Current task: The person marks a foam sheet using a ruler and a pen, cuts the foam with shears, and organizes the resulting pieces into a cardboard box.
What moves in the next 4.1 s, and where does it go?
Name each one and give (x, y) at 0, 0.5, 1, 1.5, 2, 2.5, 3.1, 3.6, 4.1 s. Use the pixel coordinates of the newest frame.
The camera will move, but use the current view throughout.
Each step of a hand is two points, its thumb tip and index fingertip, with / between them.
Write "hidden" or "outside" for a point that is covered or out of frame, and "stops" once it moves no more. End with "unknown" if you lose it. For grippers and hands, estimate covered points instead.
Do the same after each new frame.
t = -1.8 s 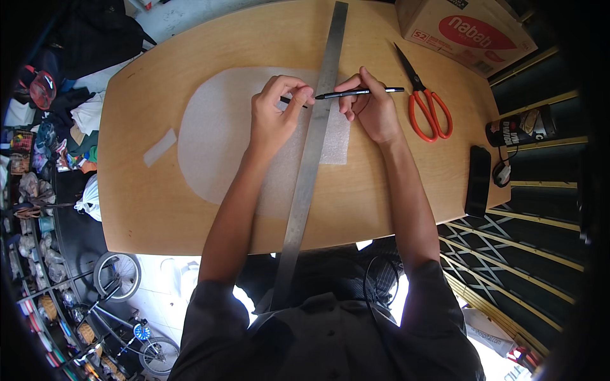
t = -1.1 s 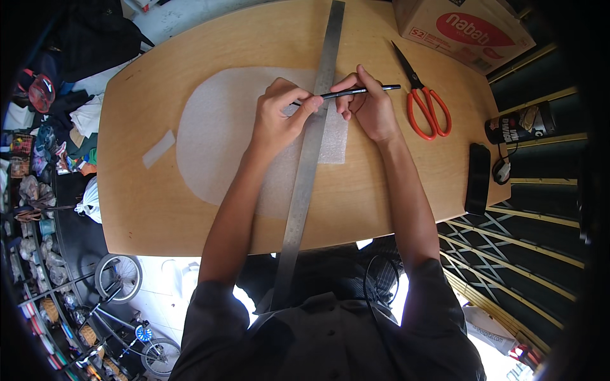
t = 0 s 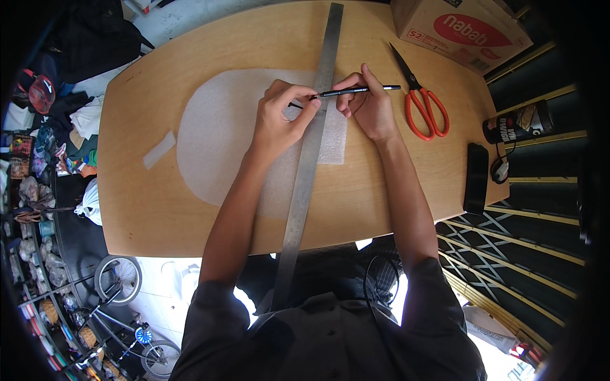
left hand: (314, 100)/(311, 95) (308, 101)/(304, 95) (313, 103)/(311, 101) (318, 102)/(314, 101) (314, 100)/(310, 100) (295, 110)/(298, 98) (295, 107)/(295, 105) (306, 103)/(303, 97) (313, 98)/(308, 92)

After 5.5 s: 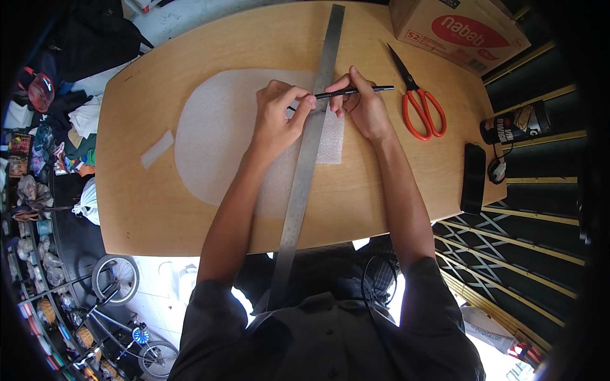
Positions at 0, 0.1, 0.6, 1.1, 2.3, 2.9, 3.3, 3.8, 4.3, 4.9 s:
black pen: (352, 90) (350, 91) (351, 90) (350, 90) (358, 114) (340, 100) (345, 97) (352, 96) (379, 89) (366, 96)
black pen cap: (291, 108) (292, 108) (292, 108) (293, 109) (275, 98) (272, 96) (273, 97) (273, 97) (290, 106) (299, 112)
thin pen ink refill: hidden hidden hidden hidden hidden hidden hidden hidden (333, 88) (322, 96)
left hand: (311, 105)/(308, 95) (315, 101)/(311, 91) (313, 102)/(310, 94) (319, 101)/(314, 93) (329, 110)/(330, 99) (314, 94)/(310, 103) (319, 96)/(315, 98) (327, 98)/(322, 98) (307, 87)/(309, 88) (299, 82)/(302, 88)
right hand: (355, 67)/(328, 90) (356, 66)/(328, 90) (355, 67)/(328, 90) (357, 66)/(327, 90) (335, 123)/(359, 136) (327, 108)/(341, 104) (331, 105)/(344, 101) (338, 104)/(340, 94) (353, 98)/(368, 88) (349, 100)/(350, 92)

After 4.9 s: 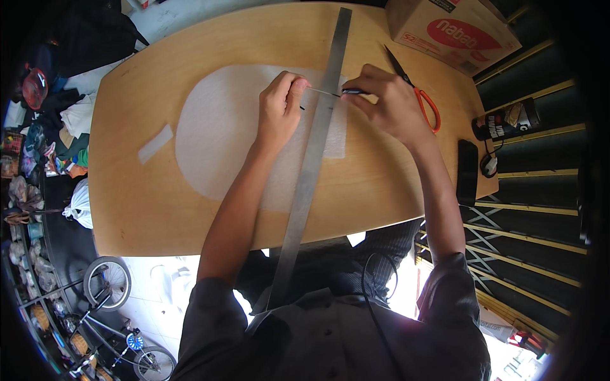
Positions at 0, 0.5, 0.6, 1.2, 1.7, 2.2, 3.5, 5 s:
black pen: (367, 92) (378, 108) (392, 121) (410, 255) (404, 252) (402, 250) (402, 246) (362, 100)
black pen cap: (301, 108) (281, 96) (286, 98) (285, 99) (286, 98) (286, 99) (287, 99) (295, 103)
thin pen ink refill: (324, 92) (345, 93) (351, 101) (381, 285) (374, 281) (374, 278) (374, 274) (323, 85)
left hand: (302, 78)/(304, 84) (262, 68)/(261, 95) (268, 68)/(269, 94) (274, 69)/(269, 101) (276, 68)/(270, 100) (277, 69)/(271, 101) (278, 68)/(272, 101) (295, 78)/(303, 78)
right hand: (351, 96)/(352, 89) (379, 107)/(370, 102) (386, 121)/(377, 112) (358, 263)/(357, 265) (356, 258)/(352, 257) (353, 257)/(351, 253) (351, 262)/(350, 253) (360, 98)/(346, 90)

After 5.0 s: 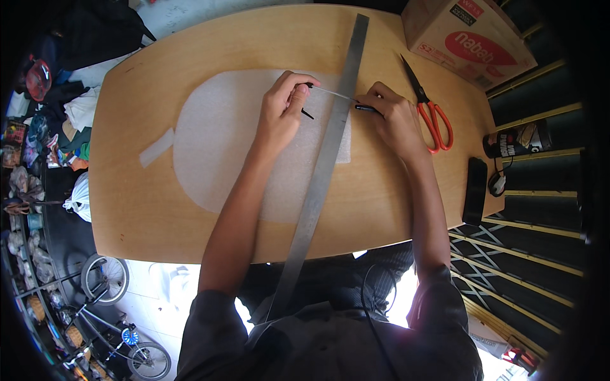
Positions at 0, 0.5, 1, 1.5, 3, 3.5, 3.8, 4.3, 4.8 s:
black pen: (376, 111) (372, 111) (364, 117) (367, 115) (366, 103) (368, 103) (358, 107) (359, 106) (351, 108)
thin pen ink refill: (335, 94) (340, 98) (331, 101) (335, 98) (308, 86) (311, 87) (317, 91) (333, 98) hidden
left hand: (307, 85)/(315, 86) (317, 93)/(323, 93) (313, 92)/(319, 92) (312, 96)/(313, 91) (296, 79)/(301, 80) (303, 83)/(308, 83) (321, 99)/(326, 89) (322, 97)/(317, 85) (328, 100)/(323, 96)
right hand: (373, 109)/(360, 100) (378, 110)/(364, 102) (370, 117)/(356, 109) (370, 119)/(355, 106) (349, 108)/(351, 97) (351, 108)/(353, 96) (344, 111)/(344, 96) (348, 110)/(349, 95) (342, 115)/(344, 104)

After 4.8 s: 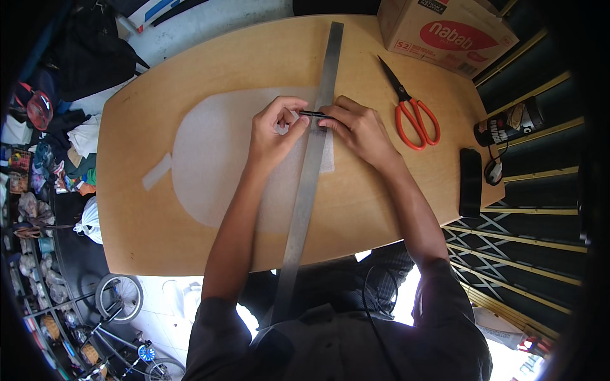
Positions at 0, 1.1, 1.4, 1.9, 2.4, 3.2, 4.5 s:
black pen: (331, 117) (324, 114) (323, 112) (325, 115) (325, 113) (349, 112) (322, 128)
black pen cap: (283, 126) (284, 122) (284, 123) (281, 123) (281, 122) (262, 117) (254, 112)
long steel ruler: (311, 170) (311, 170) (311, 170) (311, 170) (311, 170) (312, 165) (288, 181)
left hand: (307, 113)/(303, 109) (309, 114)/(307, 105) (312, 114)/(309, 102) (304, 117)/(305, 108) (308, 113)/(307, 109) (323, 135)/(325, 118) (291, 156)/(286, 119)
right hand: (323, 125)/(324, 114) (320, 123)/(319, 109) (321, 122)/(320, 108) (320, 124)/(319, 108) (322, 121)/(321, 108) (335, 116)/(338, 98) (318, 137)/(322, 122)

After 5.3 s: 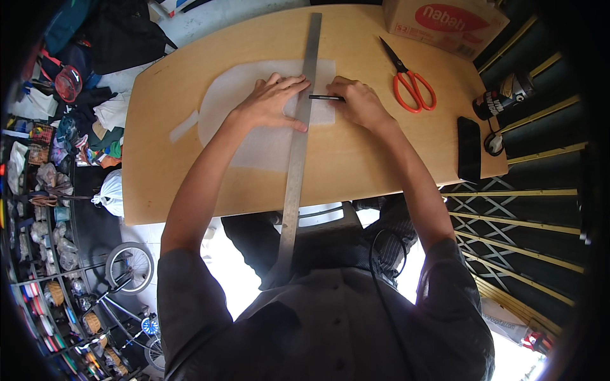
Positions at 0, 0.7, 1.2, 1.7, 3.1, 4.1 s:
black pen: (333, 98) (367, 65) (344, 59) (337, 71) (343, 103) (345, 105)
right hand: (333, 102)/(331, 96) (379, 42)/(350, 59) (331, 52)/(328, 55) (323, 64)/(324, 66) (326, 92)/(322, 107) (328, 95)/(326, 111)

